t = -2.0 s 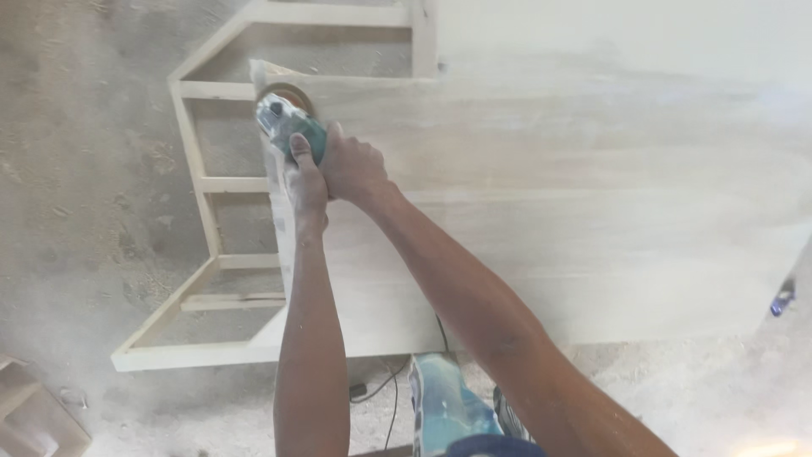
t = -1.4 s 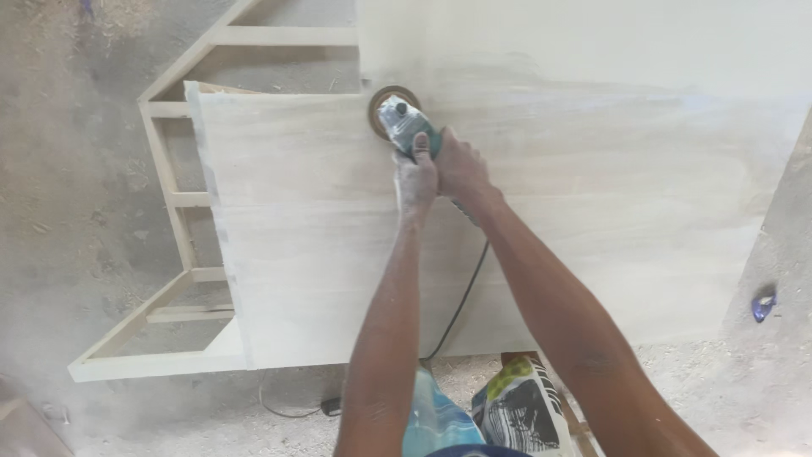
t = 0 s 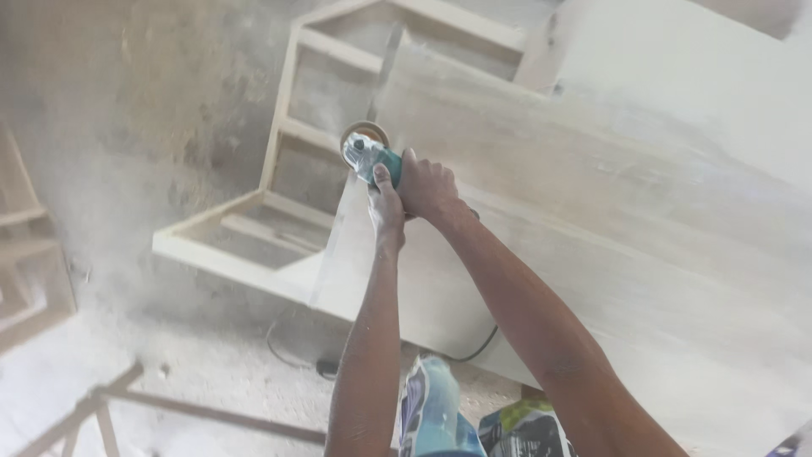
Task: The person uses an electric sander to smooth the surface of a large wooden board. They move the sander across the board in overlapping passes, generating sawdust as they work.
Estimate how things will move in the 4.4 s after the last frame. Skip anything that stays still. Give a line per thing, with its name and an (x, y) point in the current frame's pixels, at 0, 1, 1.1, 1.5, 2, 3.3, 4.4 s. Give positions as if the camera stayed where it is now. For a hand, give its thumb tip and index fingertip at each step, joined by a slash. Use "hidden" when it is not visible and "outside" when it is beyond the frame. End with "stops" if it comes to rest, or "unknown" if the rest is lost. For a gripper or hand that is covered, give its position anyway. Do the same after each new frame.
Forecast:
teal corded electric disc sander: (373, 159) (443, 127) (469, 120) (607, 156) (741, 231) (700, 229) (605, 221)
left hand: (376, 168)/(377, 171) (450, 135)/(439, 140) (480, 129)/(464, 134) (623, 168)/(588, 170) (770, 247)/(718, 236) (719, 246)/(680, 241) (618, 236)/(578, 231)
right hand: (381, 182)/(408, 177) (449, 152)/(476, 145) (477, 147)/(504, 142) (612, 191)/(638, 185) (743, 260)/(759, 256) (702, 251)/(713, 258) (618, 260)/(632, 250)

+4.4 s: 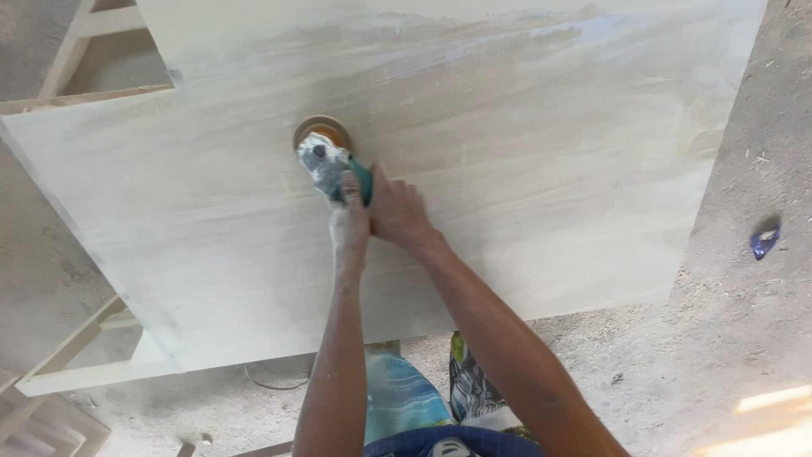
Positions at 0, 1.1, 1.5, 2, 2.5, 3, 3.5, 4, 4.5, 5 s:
teal corded electric disc sander: (334, 169) (578, 127) (529, 130) (522, 142) (607, 139) (393, 204) (528, 177) (433, 169) (358, 154) (463, 129)
left hand: (351, 179)/(342, 183) (624, 140)/(569, 147) (564, 150)/(531, 152) (559, 154)/(523, 160) (627, 165)/(569, 157) (422, 213)/(405, 209) (568, 190)/(524, 190) (455, 195)/(426, 197) (382, 164)/(363, 172) (486, 144)/(449, 149)
right hand: (358, 204)/(375, 183) (582, 162)/(595, 153) (525, 169)/(540, 153) (545, 170)/(553, 163) (582, 172)/(580, 168) (423, 226)/(433, 208) (544, 206)/(554, 197) (454, 188)/(444, 191) (383, 179)/(397, 166) (470, 161)/(478, 157)

